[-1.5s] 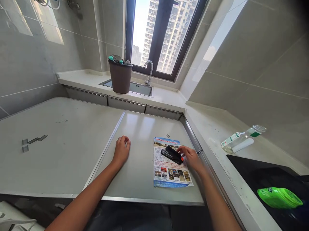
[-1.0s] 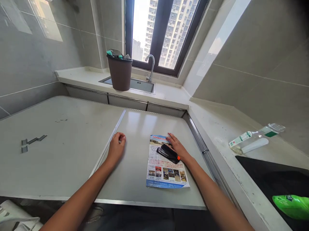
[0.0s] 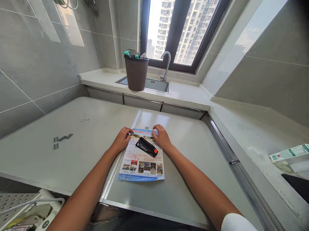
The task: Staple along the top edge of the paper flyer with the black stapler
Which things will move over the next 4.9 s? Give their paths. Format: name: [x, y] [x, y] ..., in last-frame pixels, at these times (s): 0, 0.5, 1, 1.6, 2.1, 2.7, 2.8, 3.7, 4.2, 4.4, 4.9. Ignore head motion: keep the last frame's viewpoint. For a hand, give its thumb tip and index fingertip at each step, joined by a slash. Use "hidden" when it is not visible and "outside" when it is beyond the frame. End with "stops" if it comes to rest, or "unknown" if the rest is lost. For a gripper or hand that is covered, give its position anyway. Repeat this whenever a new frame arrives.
black stapler: [147, 147] [147, 147] [147, 147] [147, 148] [165, 154] [171, 138] [172, 138] [168, 145] stops
printed paper flyer: [142, 155] [143, 155] [143, 155] [143, 155] [163, 161] [170, 163] [170, 163] [170, 160] stops
left hand: [128, 135]/[133, 134] [130, 135]/[133, 134] [129, 134]/[132, 133] [122, 135]/[126, 133] [138, 141]/[144, 141] [154, 141]/[158, 142] [158, 144]/[161, 140] [159, 146]/[161, 143] [159, 146]/[160, 143] [159, 145]/[159, 143] [155, 133]/[159, 135]
right hand: [153, 131]/[152, 129] [180, 135]/[180, 140] [179, 135]/[179, 141] [150, 146]/[149, 135] [167, 157]/[162, 146] [174, 140]/[173, 135] [175, 140]/[175, 133] [183, 139]/[181, 147] [181, 139]/[183, 147] [170, 145]/[173, 139] [173, 149]/[169, 147]

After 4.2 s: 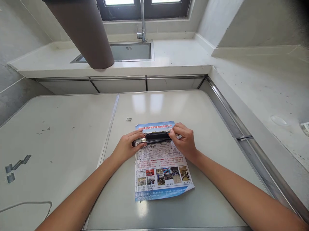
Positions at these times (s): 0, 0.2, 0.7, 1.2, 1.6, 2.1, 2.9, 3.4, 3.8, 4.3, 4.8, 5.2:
short staple strip: [129, 119] [129, 119] [129, 119] [129, 119] [129, 119] [129, 119] [129, 119] [129, 119] [130, 124] [134, 129] [140, 134] hidden
short staple strip: hidden hidden hidden hidden hidden [148, 150] [149, 164] [184, 115] [185, 115] stops
left hand: [146, 144]/[147, 138] [146, 143]/[146, 139] [135, 130]/[143, 129] [135, 131]/[139, 127] [141, 141]/[144, 139] [148, 150]/[148, 151] [149, 163]/[149, 166] [128, 129]/[128, 121] [127, 130]/[131, 124] [129, 131]/[134, 128] [136, 136]/[139, 133] [142, 138]/[144, 136]
right hand: [172, 129]/[176, 140] [159, 141]/[161, 131] [163, 145]/[157, 145] [168, 138]/[164, 134] [160, 139]/[163, 134] [159, 141]/[161, 133] [155, 173]/[153, 171] [190, 119]/[184, 119] [187, 120]/[184, 116] [172, 135]/[167, 134] [160, 143]/[156, 135] [160, 143]/[156, 135]

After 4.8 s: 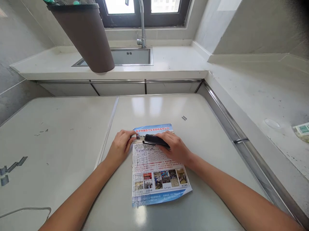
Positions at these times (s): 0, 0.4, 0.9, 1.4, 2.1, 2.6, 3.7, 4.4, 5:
black stapler: [156, 141] [156, 141] [157, 141] [157, 141] [156, 141] [157, 142] [157, 141] [157, 142] [163, 140]
left hand: [134, 138]/[137, 135] [140, 140]/[142, 138] [140, 140]/[143, 139] [140, 143]/[143, 142] [139, 141]/[142, 140] [140, 141]/[142, 141] [140, 141]/[142, 140] [139, 141]/[143, 139] [137, 142]/[141, 143]
right hand: [158, 145]/[154, 138] [158, 145]/[154, 138] [159, 145]/[154, 138] [159, 145]/[154, 138] [159, 145]/[154, 138] [159, 145]/[154, 138] [159, 145]/[154, 137] [159, 145]/[154, 138] [164, 144]/[161, 137]

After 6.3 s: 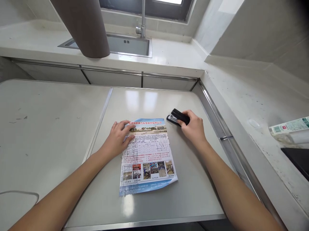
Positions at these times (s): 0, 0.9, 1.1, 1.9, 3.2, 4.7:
black stapler: [179, 118] [173, 128] [171, 128] [167, 127] [177, 118] [181, 143]
printed paper flyer: [148, 155] [146, 155] [146, 155] [146, 155] [146, 157] [173, 153]
right hand: [180, 121]/[180, 116] [174, 130]/[170, 128] [169, 129]/[168, 127] [169, 128]/[162, 120] [179, 122]/[179, 119] [179, 130]/[179, 132]

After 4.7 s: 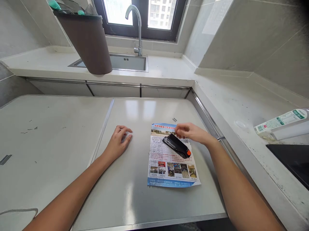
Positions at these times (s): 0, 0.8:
black stapler: [177, 146] [149, 144]
printed paper flyer: [170, 155] [143, 158]
right hand: [175, 133]/[175, 135] [144, 130]/[144, 120]

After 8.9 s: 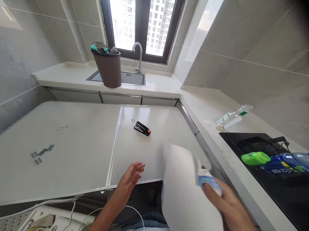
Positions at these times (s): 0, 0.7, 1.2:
printed paper flyer: [187, 189] [139, 168] [129, 164]
left hand: [137, 171]/[142, 165] [116, 156]/[117, 153] [115, 157]/[109, 151]
right hand: [208, 189]/[200, 177] [160, 153]/[156, 150] [122, 195]/[116, 180]

